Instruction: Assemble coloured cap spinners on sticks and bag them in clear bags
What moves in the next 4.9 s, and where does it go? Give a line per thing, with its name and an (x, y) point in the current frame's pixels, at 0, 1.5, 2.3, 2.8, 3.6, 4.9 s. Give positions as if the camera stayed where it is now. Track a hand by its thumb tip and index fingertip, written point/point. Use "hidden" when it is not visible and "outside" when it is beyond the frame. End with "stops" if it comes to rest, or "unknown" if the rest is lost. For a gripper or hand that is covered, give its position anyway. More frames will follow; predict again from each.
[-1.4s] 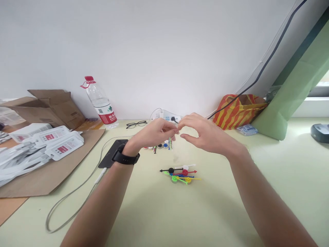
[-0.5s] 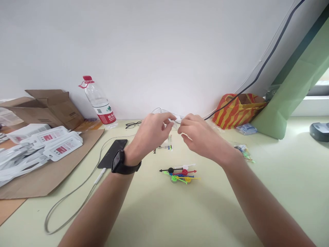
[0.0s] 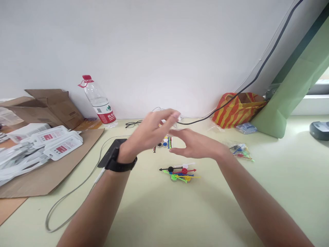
clear plastic bag: (175, 125) (185, 127) (180, 125) (180, 135) (175, 145) (165, 135)
left hand: (179, 116)/(182, 122) (172, 115)/(173, 117) (166, 109)/(170, 106) (164, 117)/(168, 125) (172, 170)/(190, 150) (169, 150)/(178, 135)
right hand: (171, 151)/(163, 138) (213, 132)/(163, 122) (211, 117)/(164, 110) (199, 135)/(160, 133) (190, 184)/(162, 151) (185, 167)/(184, 165)

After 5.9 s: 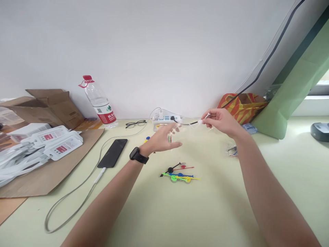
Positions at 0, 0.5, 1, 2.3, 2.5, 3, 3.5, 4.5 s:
clear plastic bag: (176, 132) (174, 137) (173, 139) (169, 139) (169, 137) (168, 139) (173, 143) (175, 141)
white arrow spinner: (200, 122) (193, 116) (182, 129) (172, 144) (172, 143) (170, 146) (174, 152) (175, 151)
black arrow spinner: (170, 169) (170, 169) (170, 169) (170, 169) (171, 170) (177, 141) (190, 127) (177, 145)
left hand: (182, 144)/(183, 128) (179, 141)/(189, 137) (177, 134)/(192, 137) (176, 127)/(181, 128) (173, 123)/(177, 127) (171, 125)/(179, 129) (178, 131)/(188, 135) (181, 132)/(188, 134)
right hand: (202, 122)/(203, 122) (198, 114)/(195, 114) (193, 125)/(191, 127) (183, 166)/(179, 162) (179, 171)/(178, 170) (185, 137)/(180, 140) (196, 123)/(193, 124) (197, 130)/(198, 132)

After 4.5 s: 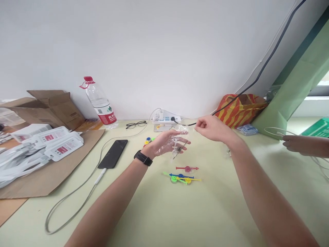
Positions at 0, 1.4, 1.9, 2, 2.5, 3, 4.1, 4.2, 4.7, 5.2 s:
clear plastic bag: (175, 142) (176, 144) (177, 144) (178, 144) (179, 143) (183, 143) (181, 142) (181, 142) (184, 139) (184, 140)
white arrow spinner: (175, 152) (178, 154) (179, 155) (179, 155) (180, 153) (185, 148) hidden hidden hidden hidden
black arrow spinner: (177, 146) (181, 149) (182, 149) (182, 149) (182, 149) (187, 142) hidden hidden (183, 144) (183, 144)
red arrow spinner: (188, 169) (187, 124) (182, 134) (186, 131) (175, 142) hidden hidden hidden (178, 143) (179, 143)
blue arrow spinner: (181, 176) (181, 176) (181, 176) (181, 176) (181, 176) (181, 176) (180, 163) (180, 145) (188, 124) (194, 127)
left hand: (182, 133)/(188, 135) (181, 134)/(190, 133) (180, 133)/(190, 133) (181, 134)/(190, 132) (181, 137)/(191, 132) (188, 142)/(193, 134) unknown
right hand: (197, 130)/(199, 133) (187, 119)/(189, 122) (186, 128)/(183, 129) (190, 126)/(187, 125) (181, 126)/(180, 135) (188, 131)/(188, 135) (178, 157)/(180, 158) (184, 140)/(185, 142) (197, 122)/(197, 124) (201, 125)/(202, 127)

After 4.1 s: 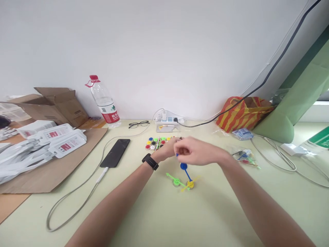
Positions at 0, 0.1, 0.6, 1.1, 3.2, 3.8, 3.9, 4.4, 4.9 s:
red arrow spinner: hidden hidden (182, 145) (182, 144) (186, 151) (186, 151) (186, 151) hidden hidden
blue arrow spinner: (184, 165) (184, 147) (192, 125) (198, 129) (188, 146) stops
yellow arrow spinner: (191, 185) (191, 185) (191, 185) (191, 185) (206, 124) (203, 130) (200, 135) (196, 143) (193, 149)
right hand: (182, 158)/(183, 160) (188, 142)/(189, 144) (201, 124)/(201, 126) (206, 126)/(207, 129) (215, 124)/(212, 131) (207, 128)/(205, 129) (206, 129)/(203, 128) (191, 172)/(186, 173) (189, 176)/(187, 177)

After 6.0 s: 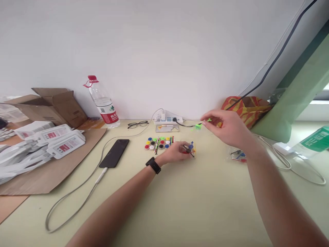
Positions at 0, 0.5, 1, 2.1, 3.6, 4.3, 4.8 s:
clear plastic bag: (190, 146) (189, 146) (192, 143) (189, 143) (187, 175) (184, 183) (182, 181)
black arrow spinner: hidden hidden hidden hidden (189, 184) (186, 190) (185, 189)
red arrow spinner: hidden hidden hidden hidden (183, 185) (180, 193) (178, 192)
blue arrow spinner: (191, 147) (191, 147) (192, 147) hidden (188, 178) (185, 185) (184, 184)
yellow arrow spinner: (194, 150) (194, 150) (195, 150) hidden (193, 180) (191, 187) (189, 186)
green arrow spinner: (198, 126) (188, 140) (197, 134) (187, 144) (185, 172) (182, 178) (181, 176)
left hand: (194, 158)/(193, 151) (195, 159)/(193, 157) (195, 159)/(194, 149) (196, 149)/(193, 142) (181, 157)/(180, 156) (176, 164)/(177, 163) (171, 158)/(175, 158)
right hand: (205, 123)/(202, 123) (193, 132)/(193, 134) (203, 127)/(200, 128) (198, 139)/(198, 141) (192, 160)/(194, 161) (192, 161)/(186, 162) (193, 160)/(187, 161)

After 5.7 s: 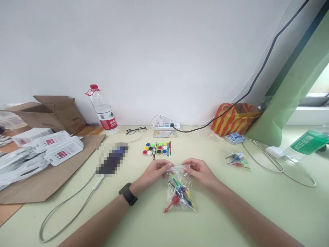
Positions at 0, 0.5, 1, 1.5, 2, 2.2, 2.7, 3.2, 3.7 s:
clear plastic bag: (179, 189) (181, 193) (182, 197) (180, 193) (181, 199) (180, 196) (178, 189) (178, 189) (178, 192)
white arrow spinner: hidden hidden (184, 212) (182, 206) (184, 213) (182, 209) (180, 202) (180, 200) (181, 204)
black arrow spinner: (182, 197) (183, 199) (181, 203) (180, 197) (179, 202) (178, 200) (177, 191) (176, 190) (177, 194)
red arrow spinner: (175, 200) (177, 204) (177, 209) (175, 204) (176, 211) (175, 207) (174, 199) (173, 198) (173, 202)
blue arrow spinner: (178, 191) (184, 195) (184, 199) (182, 195) (183, 200) (182, 197) (181, 189) (180, 189) (181, 192)
yellow arrow spinner: (187, 194) (188, 200) (189, 204) (186, 197) (188, 205) (187, 201) (185, 194) (185, 193) (184, 196)
green arrow spinner: (178, 185) (179, 188) (179, 192) (178, 188) (179, 193) (178, 191) (177, 184) stops
left hand: (174, 166)/(175, 171) (176, 171)/(176, 173) (178, 172)/(178, 175) (173, 169)/(172, 173) (176, 172)/(175, 177) (175, 171)/(174, 176) (172, 168)/(172, 167) (173, 169)/(172, 168) (174, 172)/(175, 167)
right hand: (183, 168)/(182, 167) (180, 168)/(182, 175) (178, 171)/(180, 178) (183, 166)/(185, 175) (179, 173)/(179, 178) (181, 171)/(183, 178) (184, 167)/(181, 165) (185, 168)/(180, 166) (180, 172)/(181, 176)

